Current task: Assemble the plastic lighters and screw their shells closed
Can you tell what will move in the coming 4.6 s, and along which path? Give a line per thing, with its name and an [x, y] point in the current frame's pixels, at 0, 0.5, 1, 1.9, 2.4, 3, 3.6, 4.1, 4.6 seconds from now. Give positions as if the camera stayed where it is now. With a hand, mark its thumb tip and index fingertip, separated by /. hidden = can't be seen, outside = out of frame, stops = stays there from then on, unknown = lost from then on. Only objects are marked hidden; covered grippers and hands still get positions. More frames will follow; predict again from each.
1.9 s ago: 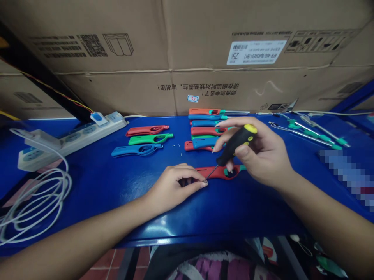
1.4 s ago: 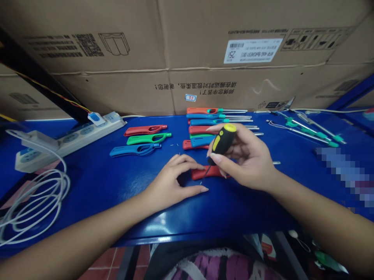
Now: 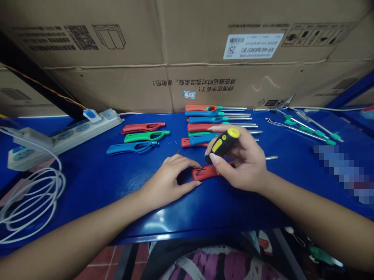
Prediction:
black and yellow screwdriver: [219, 148] [213, 148] [207, 149] [230, 135] [225, 137] [231, 134] [231, 133] [243, 137] [236, 139]
red lighter with metal nozzle: [214, 170] [213, 171] [211, 174] [229, 162] stops
left hand: [201, 183]/[200, 170] [201, 183]/[198, 172] [206, 182]/[204, 172] [213, 177]/[210, 169] stops
right hand: [211, 157]/[211, 131] [206, 163]/[210, 127] [198, 162]/[189, 127] [221, 140]/[212, 121] [225, 136]/[211, 117] [232, 128]/[214, 111] [234, 132]/[215, 115] [224, 146]/[214, 121] [235, 134]/[217, 122]

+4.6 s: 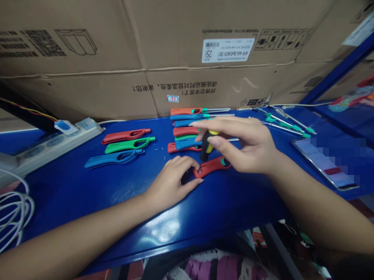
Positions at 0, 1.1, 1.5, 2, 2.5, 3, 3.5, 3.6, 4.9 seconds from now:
black and yellow screwdriver: [206, 148] [209, 143] [204, 148] [222, 145] [277, 102] [282, 106] [265, 126] [261, 130] [261, 130]
red lighter with metal nozzle: [217, 164] [217, 165] [217, 165] [211, 169] [217, 167] [181, 109] [195, 107] [195, 108] [196, 110]
red lighter with metal nozzle: [173, 148] [173, 148] [173, 148] [173, 148] [173, 148] [173, 148] [173, 148] [173, 148] [193, 147]
left hand: [202, 180]/[199, 173] [203, 181]/[200, 174] [202, 180]/[199, 173] [200, 179]/[200, 168] [199, 176]/[199, 167] [166, 120]/[163, 115] [180, 110]/[179, 108] [182, 111]/[182, 108] [185, 142]/[179, 127]
right hand: [212, 139]/[194, 128] [205, 145]/[195, 124] [209, 143]/[191, 131] [203, 153]/[209, 140] [266, 97]/[272, 97] [268, 108]/[276, 105] [230, 132]/[228, 124] [209, 146]/[206, 137] [208, 148]/[201, 141]

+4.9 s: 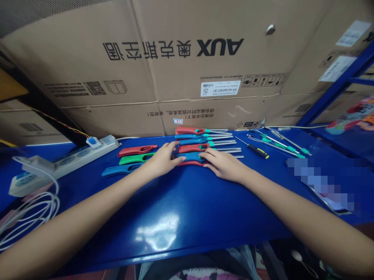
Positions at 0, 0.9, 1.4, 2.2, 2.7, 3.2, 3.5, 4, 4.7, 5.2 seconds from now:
red lighter shell half: [137, 149] [144, 148] [145, 133] [198, 178] [196, 170] [197, 173] [196, 176] [207, 193] [201, 187] [195, 186]
red lighter shell half: hidden hidden hidden [198, 175] [198, 167] [198, 180] [197, 182] [198, 176] [193, 171] [193, 171]
metal nozzle tube with wires: [279, 148] [279, 148] [279, 148] [279, 148] [279, 148] [279, 148] [279, 148] [279, 148] [266, 136] [268, 132]
left hand: [185, 157]/[181, 145] [151, 149]/[147, 148] [146, 138]/[144, 141] [186, 186]/[188, 171] [188, 184]/[184, 168] [188, 185]/[185, 168] [188, 186]/[187, 168] [187, 183]/[189, 175] [191, 196]/[195, 186] [183, 193]/[186, 184]
right hand: [205, 164]/[199, 157] [211, 160]/[204, 150] [214, 156]/[207, 146] [215, 183]/[220, 179] [216, 165]/[218, 167] [215, 174]/[218, 175] [216, 179]/[216, 182] [217, 180]/[221, 183] [261, 141]/[259, 136] [262, 132]/[265, 130]

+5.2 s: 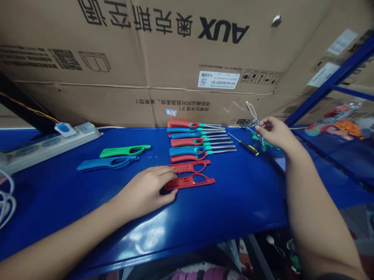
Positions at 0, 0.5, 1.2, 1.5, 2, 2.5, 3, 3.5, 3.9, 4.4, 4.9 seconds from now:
metal nozzle tube with wires: [259, 131] [213, 166] [207, 170] [202, 174] [193, 182] [201, 169] [206, 165] [207, 176] [207, 182] [206, 185] [204, 183]
left hand: [174, 190]/[178, 180] [174, 185]/[174, 174] [174, 178]/[181, 173] [182, 180]/[185, 170] [185, 188]/[187, 184] [175, 164]/[178, 172] [178, 173]/[181, 168] [179, 175]/[181, 169] [178, 179]/[186, 173] [177, 181]/[186, 178] [177, 181]/[187, 179]
right hand: [255, 130]/[258, 128] [213, 172]/[216, 168] [208, 176]/[201, 172] [203, 179]/[197, 173] [194, 187]/[193, 185] [204, 174]/[201, 173] [209, 170]/[206, 168] [209, 178]/[207, 180] [213, 184]/[214, 185] [212, 186]/[215, 190] [217, 183]/[215, 191]

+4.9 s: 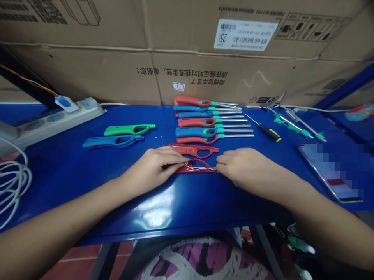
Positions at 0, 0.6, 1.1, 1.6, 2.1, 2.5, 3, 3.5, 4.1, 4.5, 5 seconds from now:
metal nozzle tube with wires: [213, 168] [211, 172] [208, 169] [206, 169] [207, 169] [206, 168] [205, 168] [208, 165] [211, 163] stops
left hand: [183, 165]/[194, 163] [184, 166]/[195, 164] [185, 167]/[195, 165] [184, 166]/[194, 163] [185, 167]/[194, 164] [184, 166]/[192, 162] [184, 166]/[192, 162] [184, 166]/[191, 163] [184, 174]/[190, 163] [184, 179]/[188, 168] [183, 175]/[190, 166]
right hand: [227, 169]/[225, 177] [206, 180]/[212, 172] [204, 173]/[202, 169] [203, 174]/[204, 171] [201, 176]/[204, 173] [200, 173]/[199, 170] [199, 174]/[203, 171] [203, 164]/[198, 166] [199, 165]/[196, 164] stops

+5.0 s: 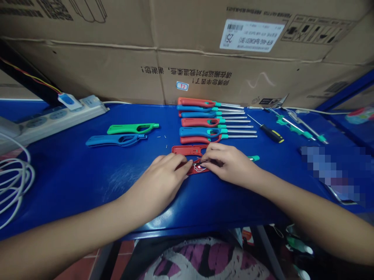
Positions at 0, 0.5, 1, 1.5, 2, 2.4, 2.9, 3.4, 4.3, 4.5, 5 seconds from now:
metal nozzle tube with wires: [215, 163] [251, 156] [211, 167] [212, 166] [217, 166] [215, 165] [214, 166] [213, 166] [249, 155] [249, 154] [208, 166]
left hand: [187, 175]/[193, 166] [190, 177]/[192, 171] [184, 175]/[196, 166] [180, 177]/[200, 169] stops
right hand: [203, 163]/[202, 165] [205, 162]/[204, 165] [207, 161]/[205, 163] [213, 163]/[212, 167] [219, 173]/[210, 169] [212, 172]/[208, 169] [210, 171]/[210, 169] [210, 172]/[207, 169] [208, 171]/[202, 170] [208, 172]/[202, 171] [208, 165]/[203, 163]

